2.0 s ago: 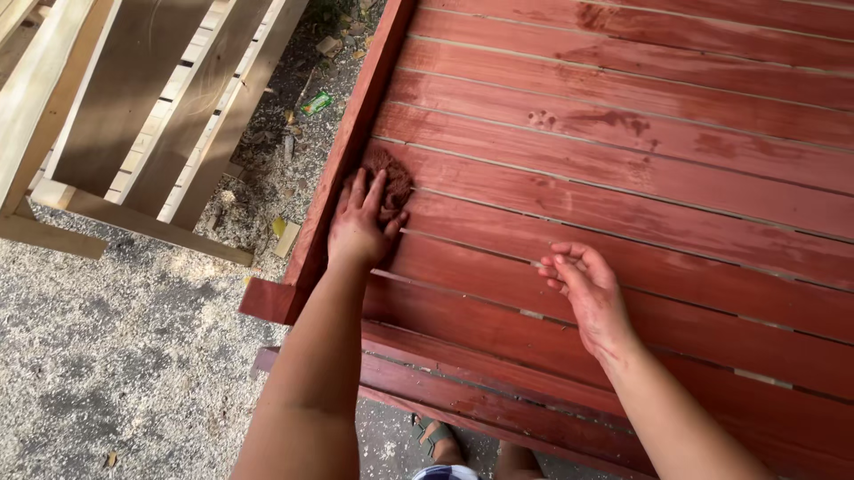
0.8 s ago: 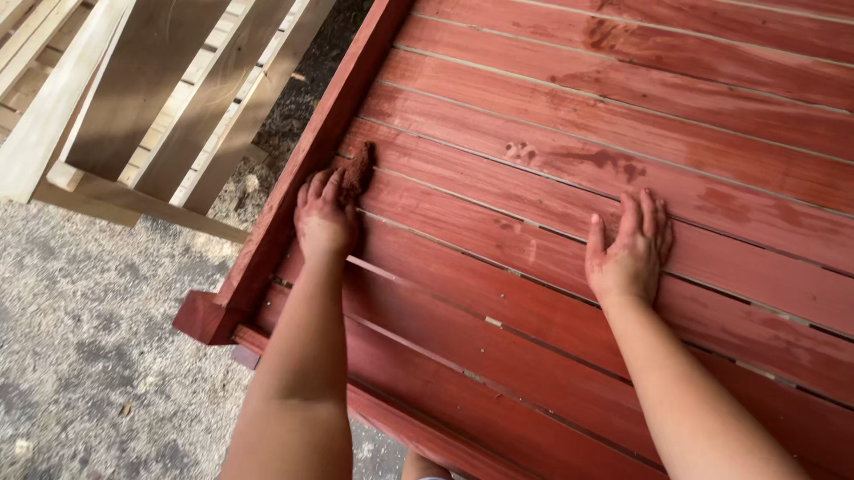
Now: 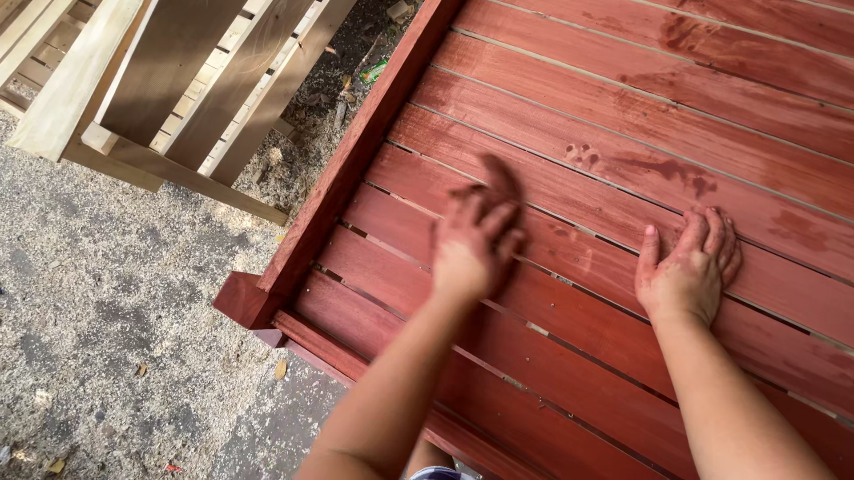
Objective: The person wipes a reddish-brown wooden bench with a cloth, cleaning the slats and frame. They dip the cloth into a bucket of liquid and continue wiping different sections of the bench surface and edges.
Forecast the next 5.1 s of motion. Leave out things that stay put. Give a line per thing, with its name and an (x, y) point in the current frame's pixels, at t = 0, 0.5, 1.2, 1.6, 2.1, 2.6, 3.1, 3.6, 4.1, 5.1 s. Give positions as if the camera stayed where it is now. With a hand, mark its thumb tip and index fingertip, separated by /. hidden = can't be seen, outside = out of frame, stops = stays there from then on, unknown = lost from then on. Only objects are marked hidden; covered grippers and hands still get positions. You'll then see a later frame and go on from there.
reddish-brown cloth: (496, 203) (400, 137) (406, 126) (599, 226) (456, 131) (457, 113) (612, 195) (486, 123) (467, 117) outside
left hand: (517, 236)/(509, 206) (407, 167)/(398, 145) (407, 160)/(404, 131) (571, 272)/(594, 237) (472, 159)/(465, 131) (434, 141)/(448, 114) (577, 219)/(600, 193) (487, 161)/(491, 121) (447, 152)/(455, 121) outside
right hand: (649, 229)/(687, 216) (646, 230)/(684, 214) (649, 230)/(684, 214) (654, 233)/(685, 216) (655, 231)/(687, 212) (651, 231)/(678, 216) (651, 231)/(679, 214) (657, 231)/(685, 210) (674, 232)/(709, 205) outside

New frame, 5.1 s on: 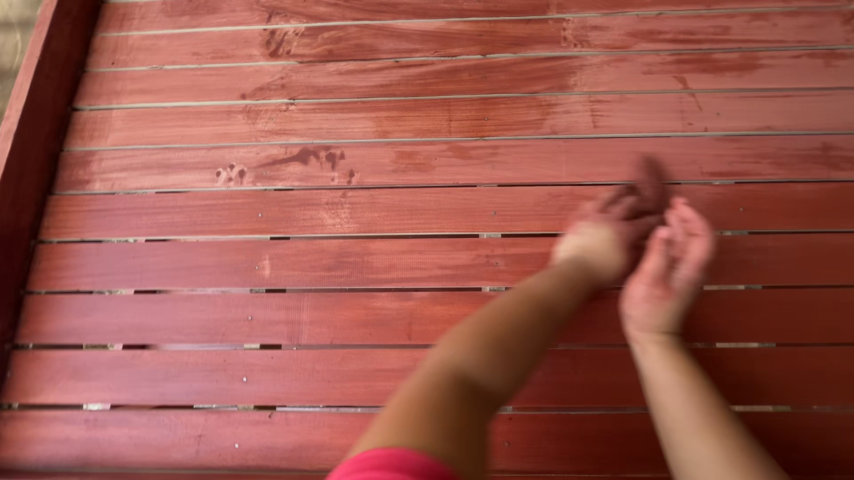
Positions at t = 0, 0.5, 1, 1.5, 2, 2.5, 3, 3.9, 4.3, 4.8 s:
reddish-brown cloth: (643, 200) (453, 206) (323, 188) (221, 189) (271, 264) (313, 277) (317, 281) (365, 239) (718, 259) (281, 239)
left hand: (648, 241)/(660, 217) (437, 239)/(453, 211) (326, 224)/(337, 201) (244, 226)/(252, 197) (243, 292)/(273, 268) (281, 313)/(311, 282) (304, 323)/(321, 292) (375, 291)/(372, 253) (714, 298)/(722, 274) (316, 245)/(300, 226)
right hand: (663, 232)/(682, 208) (575, 213)/(586, 194) (493, 214)/(505, 191) (477, 217)/(487, 194) (441, 208)/(451, 186) (416, 214)/(425, 191) (435, 229)/(445, 209) (600, 231)/(598, 210) (794, 232)/(785, 211) (756, 209)/(743, 188)

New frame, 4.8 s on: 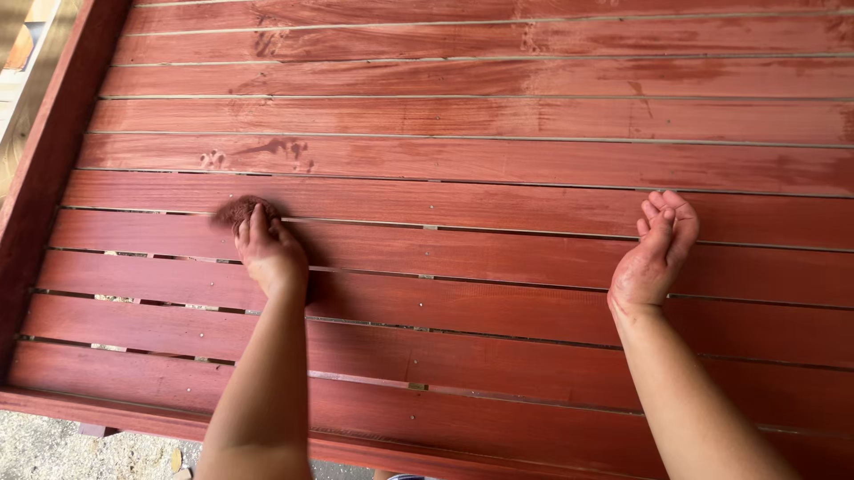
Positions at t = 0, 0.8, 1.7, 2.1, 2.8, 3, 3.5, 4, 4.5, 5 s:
reddish-brown cloth: (248, 216) (699, 195) (632, 201) (288, 174) (733, 193) (774, 194) (441, 191) (133, 190) (317, 194) (721, 245)
left hand: (279, 224)/(266, 206) (671, 226)/(691, 207) (602, 240)/(621, 218) (306, 201)/(307, 185) (717, 236)/(740, 216) (742, 238)/(769, 221) (430, 224)/(441, 195) (136, 194)/(135, 175) (327, 223)/(329, 197) (708, 288)/(731, 266)
right hand: (670, 215)/(666, 195) (781, 241)/(773, 212) (699, 218)/(685, 192) (719, 221)/(704, 197) (829, 270)/(813, 242) (832, 286)/(814, 259) (617, 225)/(609, 200) (435, 238)/(438, 216) (466, 253)/(467, 234) (735, 368)/(737, 342)

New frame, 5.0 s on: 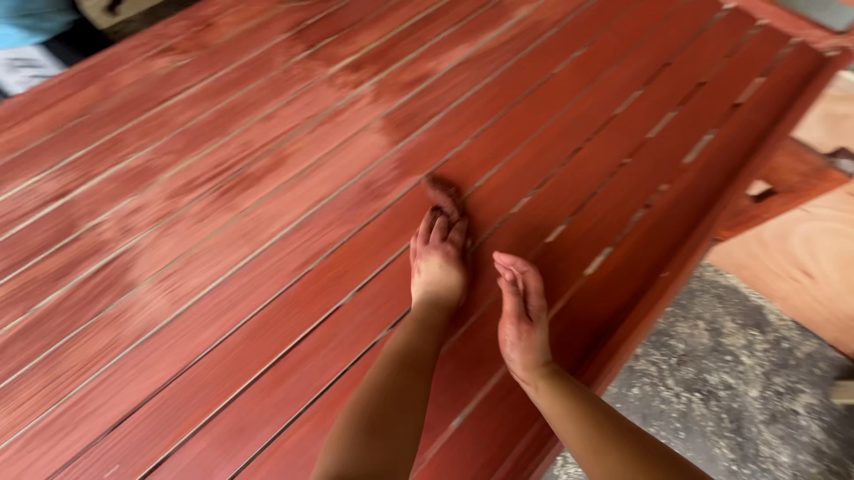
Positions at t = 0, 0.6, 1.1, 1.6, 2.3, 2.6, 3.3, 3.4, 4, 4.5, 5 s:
reddish-brown cloth: (444, 207) (424, 243) (211, 426) outside outside outside outside outside outside outside outside
left hand: (464, 238)/(462, 214) (424, 273)/(428, 253) (198, 472)/(218, 441) outside outside outside outside outside outside outside outside
right hand: (512, 275)/(501, 257) (500, 283)/(493, 265) (289, 412)/(284, 389) outside outside outside outside outside outside outside outside

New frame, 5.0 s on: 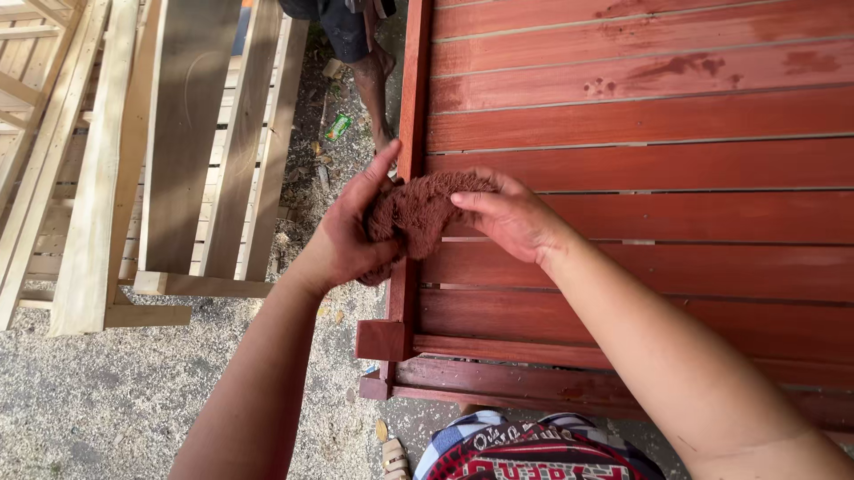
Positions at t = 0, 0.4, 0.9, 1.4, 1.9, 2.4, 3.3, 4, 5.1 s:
reddish-brown cloth: (415, 213) (392, 240) (410, 287) (418, 270) (411, 272) (401, 282) (416, 116) (417, 175) (416, 312)
left hand: (397, 251)/(396, 162) (372, 234)/(382, 215) (398, 293)/(414, 276) (405, 272)/(418, 255) (405, 276)/(414, 258) (398, 292)/(413, 270) (417, 119)/(421, 103) (416, 186)/(420, 164) (410, 320)/(421, 299)
right hand: (458, 196)/(446, 184) (429, 255)/(431, 244) (412, 305)/(420, 300) (413, 287)/(419, 285) (409, 276)/(419, 270) (414, 307)/(412, 297) (427, 131)/(425, 128) (431, 197)/(427, 188) (430, 318)/(422, 305)

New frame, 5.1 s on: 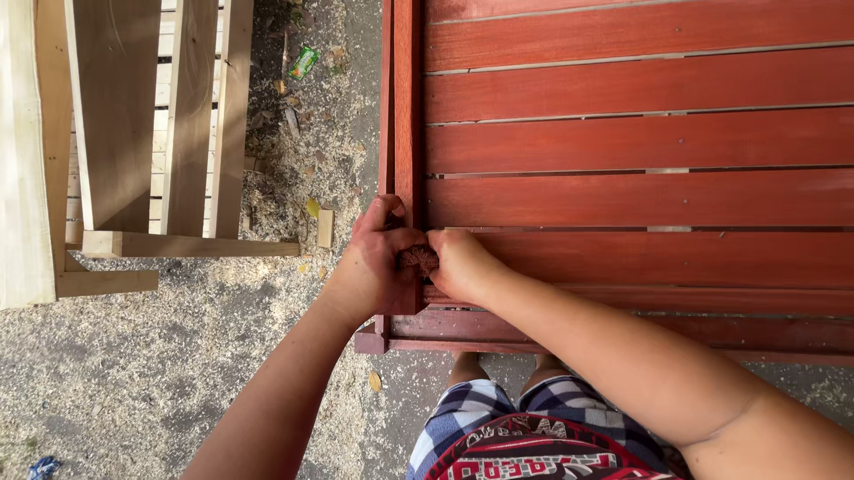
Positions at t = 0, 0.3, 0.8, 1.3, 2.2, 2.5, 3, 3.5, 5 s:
reddish-brown cloth: (416, 259) (415, 255) (411, 262) (407, 307) (369, 261) (390, 286) (389, 263) (410, 270) (403, 261)
left hand: (412, 268)/(424, 244) (408, 268)/(424, 244) (406, 281)/(419, 252) (430, 326)/(418, 278) (370, 239)/(371, 222) (401, 269)/(389, 246) (377, 257)/(386, 235) (395, 263)/(398, 246) (440, 259)/(438, 254)
right hand: (430, 266)/(421, 251) (424, 266)/(429, 258) (439, 267)/(426, 255) (428, 272)/(421, 254) (439, 318)/(435, 304) (442, 325)/(440, 305) (435, 313)/(432, 265) (439, 289)/(435, 259) (486, 259)/(450, 238)

